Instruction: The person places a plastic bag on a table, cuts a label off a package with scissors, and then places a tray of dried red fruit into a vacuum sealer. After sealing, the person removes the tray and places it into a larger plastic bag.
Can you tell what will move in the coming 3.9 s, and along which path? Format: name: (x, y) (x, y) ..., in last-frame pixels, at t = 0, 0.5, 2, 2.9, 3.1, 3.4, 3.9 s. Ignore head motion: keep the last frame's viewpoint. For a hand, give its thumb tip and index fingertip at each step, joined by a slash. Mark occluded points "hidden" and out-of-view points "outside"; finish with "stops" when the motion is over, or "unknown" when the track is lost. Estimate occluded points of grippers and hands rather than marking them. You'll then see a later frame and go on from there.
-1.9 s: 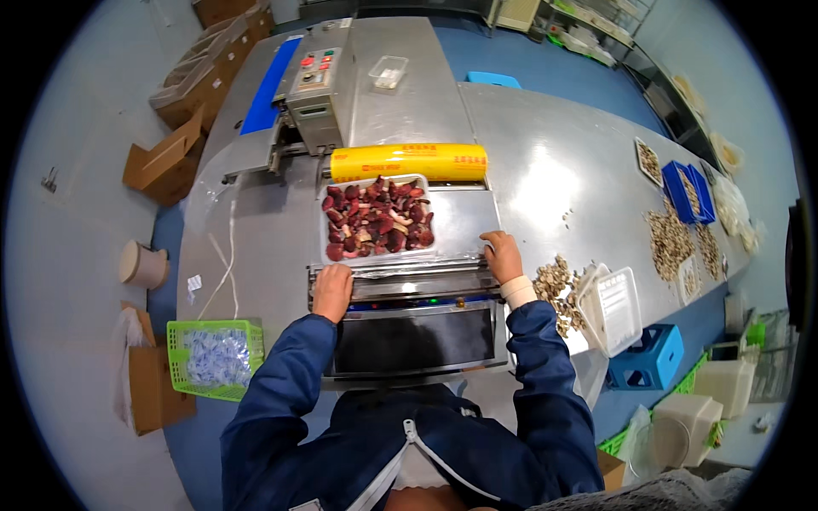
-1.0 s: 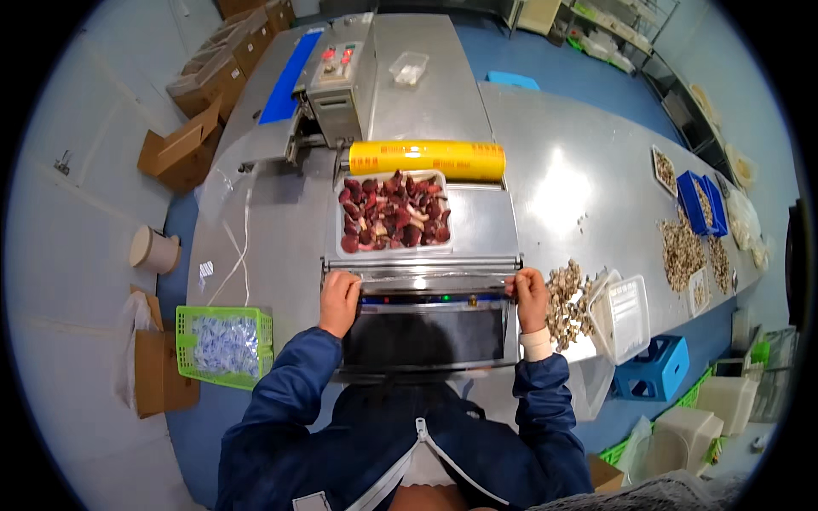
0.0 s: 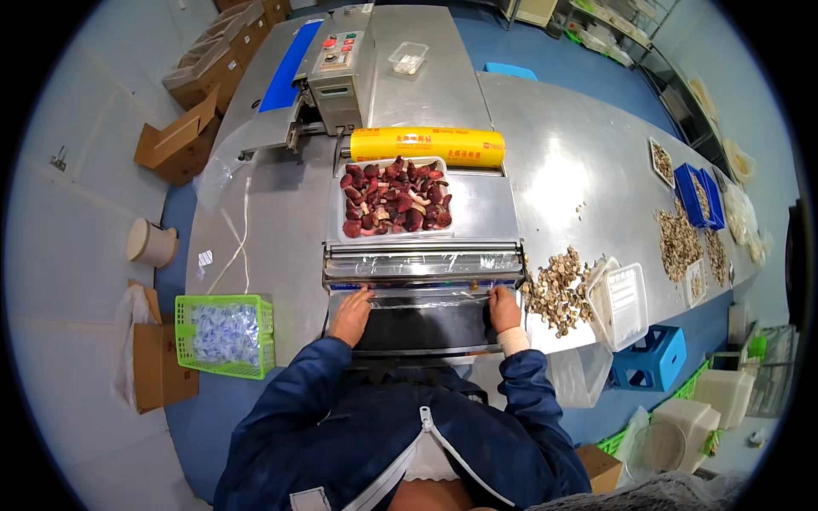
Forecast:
scrap strip of clear cling film: (428, 299) (427, 314) (286, 346) (274, 319) (281, 311) stops
left hand: (369, 308)/(368, 306) (370, 315)/(371, 310) (247, 353)/(238, 347) (267, 339)/(263, 334) (278, 335)/(275, 329) (288, 379)/(284, 372) (284, 463)/(282, 458)
right hand: (493, 292)/(495, 295) (487, 319)/(491, 320) outside outside/(220, 508) outside outside outside

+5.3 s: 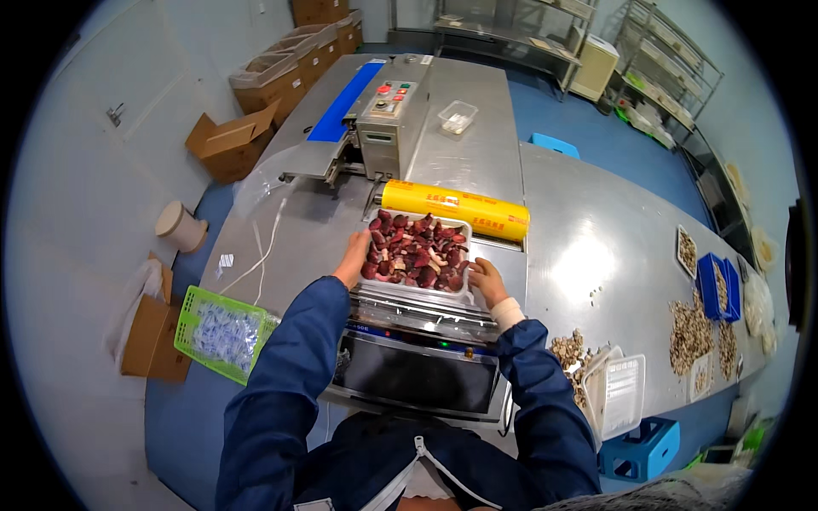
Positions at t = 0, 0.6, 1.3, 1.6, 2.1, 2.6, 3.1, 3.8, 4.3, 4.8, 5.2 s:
plastic tray of dried red mushrooms: (415, 253) (438, 259) stops
yellow roll of cling film: (455, 210) (455, 210) (455, 210) (455, 210) (455, 210) (455, 210) (457, 207) (454, 205) (449, 204) (445, 183) (453, 203)
left hand: (364, 231)/(370, 237) (322, 472)/(340, 456) outside (269, 351)/(272, 341) (369, 291)/(354, 293) (361, 297)/(362, 303) (374, 270)/(369, 269) (351, 296)/(351, 297) (342, 305)/(346, 327) (280, 241)/(291, 270) (371, 173)/(389, 181)
right hand: (470, 271)/(473, 258) (507, 283)/(504, 271) (309, 424)/(302, 419) (497, 367)/(494, 357) (508, 328)/(518, 332) (518, 326)/(510, 326) (507, 304)/(509, 297) (513, 327)/(511, 329) (505, 342)/(492, 348) (568, 327)/(541, 341) (529, 208)/(513, 207)

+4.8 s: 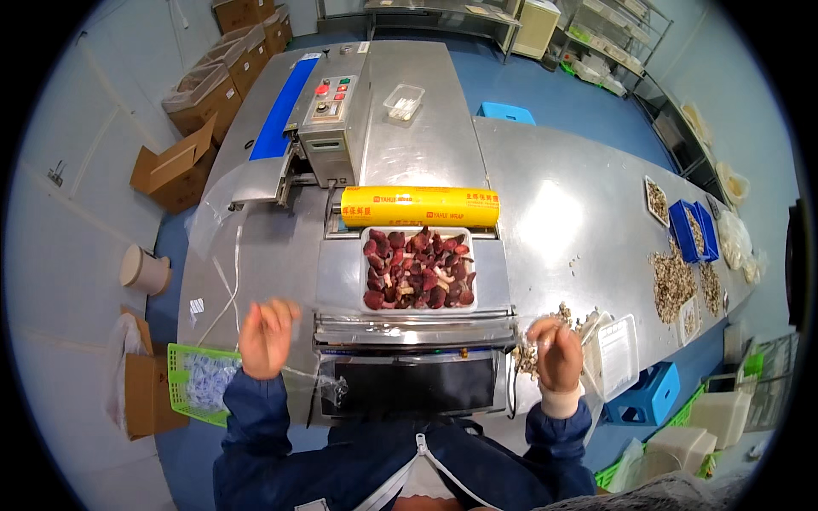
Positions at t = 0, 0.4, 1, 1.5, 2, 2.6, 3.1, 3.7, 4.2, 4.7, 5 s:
plastic tray of dried red mushrooms: (418, 270) (418, 270) (418, 270) (420, 267) (425, 263) (432, 352) (421, 402) (418, 397) (419, 399) (418, 417) (423, 438)
yellow roll of cling film: (421, 207) (419, 205) (420, 208) (420, 208) (420, 208) (429, 183) (424, 207) stops
left hand: (252, 303)/(272, 333) (326, 188)/(347, 192) (362, 238)/(369, 236) (361, 244)/(366, 242) (350, 240)/(358, 237) (209, 264)/(245, 218) (358, 357)/(365, 356) (352, 356)/(343, 352) (350, 359)/(348, 361) (352, 377)/(347, 379) (349, 399)/(345, 398)
right hand: (567, 330)/(542, 347) (500, 196)/(482, 197) (472, 240)/(462, 233) (476, 240)/(472, 239) (494, 241)/(487, 238) (638, 281)/(600, 263) (489, 365)/(486, 365) (483, 360)/(493, 356) (485, 357)/(484, 361) (485, 375)/(484, 379) (492, 391)/(489, 393)

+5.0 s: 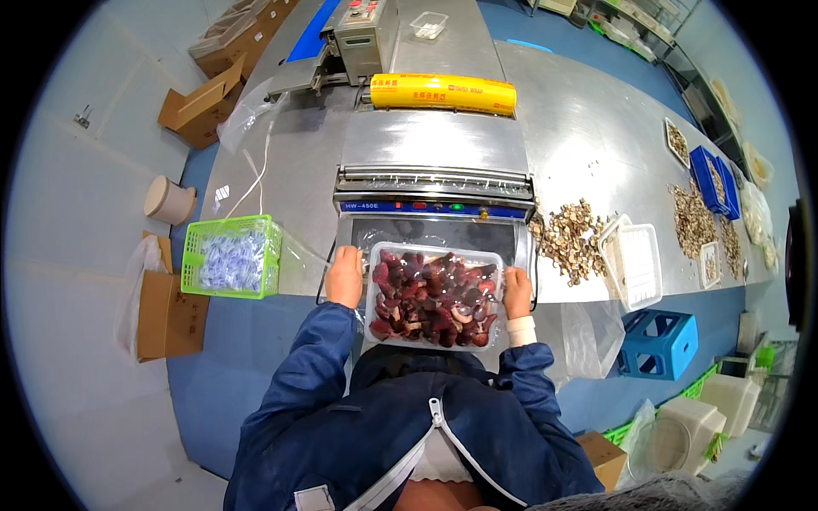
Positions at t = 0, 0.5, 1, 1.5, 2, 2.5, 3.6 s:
plastic tray of dried red mushrooms: (433, 298) (532, 286) (528, 324) (493, 340) (482, 346) (478, 341) (486, 346)
left hand: (359, 253)/(355, 254) (450, 217)/(442, 222) (454, 242)/(459, 251) (409, 274)/(448, 273) (411, 291)/(425, 285) (427, 292)/(445, 285) (434, 312)/(463, 315)
right hand: (509, 269)/(506, 273) (633, 285)/(626, 292) (628, 313)/(616, 295) (578, 312)/(558, 302) (535, 339)/(517, 327) (610, 285)/(608, 261) (477, 279)/(457, 256)

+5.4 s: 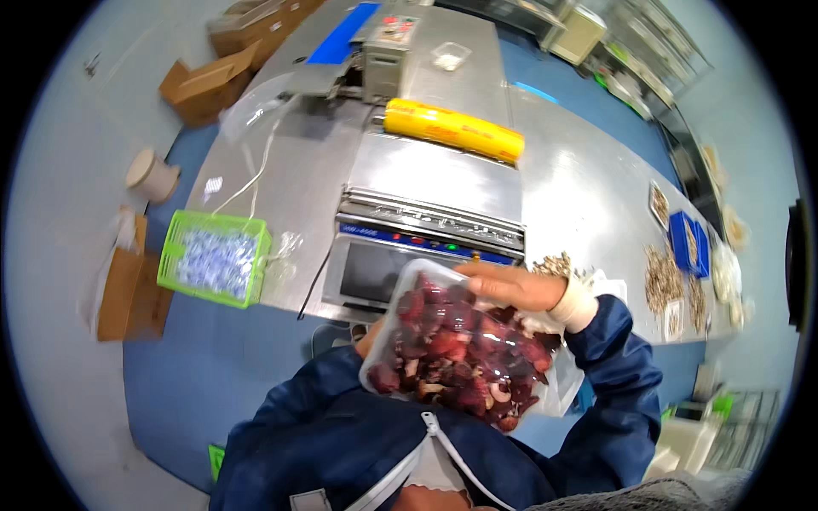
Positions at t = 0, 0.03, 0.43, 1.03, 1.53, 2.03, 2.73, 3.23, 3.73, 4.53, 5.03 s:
plastic tray of dried red mushrooms: (463, 347) (464, 346) (454, 343) (454, 342) (462, 346) (471, 353) (479, 355) (482, 345) (503, 343) (483, 337) (471, 335)
left hand: (425, 315)/(444, 316) (422, 313)/(442, 314) (419, 308)/(440, 309) (395, 281)/(409, 267) (377, 338)/(401, 331) (383, 362)/(388, 362) (392, 364)/(390, 367) (409, 359)/(415, 362) (451, 375)/(455, 368) (403, 351)/(398, 352) (388, 338)/(391, 341)
right hand: (478, 285)/(461, 271) (497, 269)/(477, 256) (567, 304)/(540, 281) (556, 313)/(530, 298) (555, 328)/(532, 312) (565, 337)/(546, 319) (573, 338)/(552, 321) (564, 324)/(542, 308) (554, 327)/(529, 313) (579, 323)/(560, 306) (566, 320)/(548, 302)

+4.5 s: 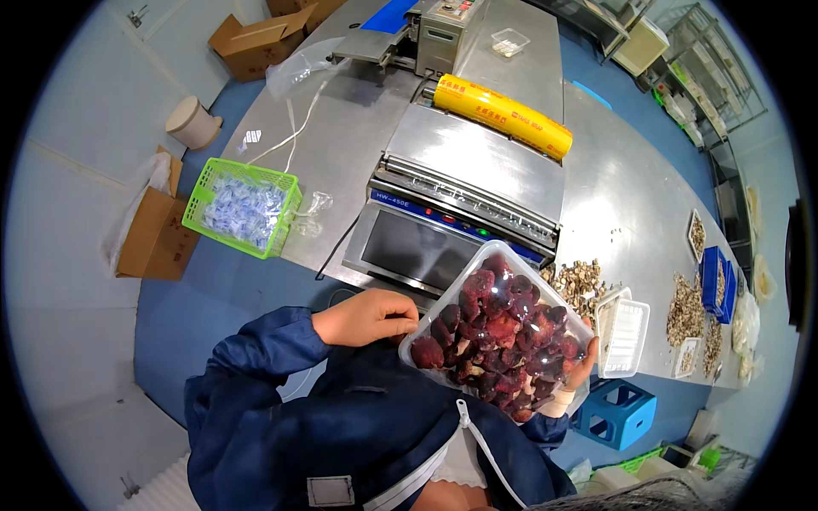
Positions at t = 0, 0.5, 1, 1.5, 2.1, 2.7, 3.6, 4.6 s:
plastic tray of dried red mushrooms: (498, 332) (486, 328) (469, 324) (447, 316) (320, 254) (243, 337) (158, 343) (119, 297)
scrap strip of clear cling film: (314, 211) (314, 211) (314, 211) (314, 211) (314, 211) (314, 211) (323, 222) (187, 149)
left hand: (413, 329)/(408, 330) (402, 314)/(404, 317) (376, 291)/(395, 284) (372, 231)/(407, 243) (243, 259)/(268, 241) (195, 372)/(204, 348) (131, 364)/(135, 345) (104, 332)/(106, 315)
right hand: (597, 340)/(582, 318) (585, 334)/(571, 311) (575, 305)/(553, 285) (529, 329)/(493, 305) (447, 285)/(444, 264) (414, 250)/(425, 220) (327, 230)/(328, 221) (196, 146)/(195, 146)

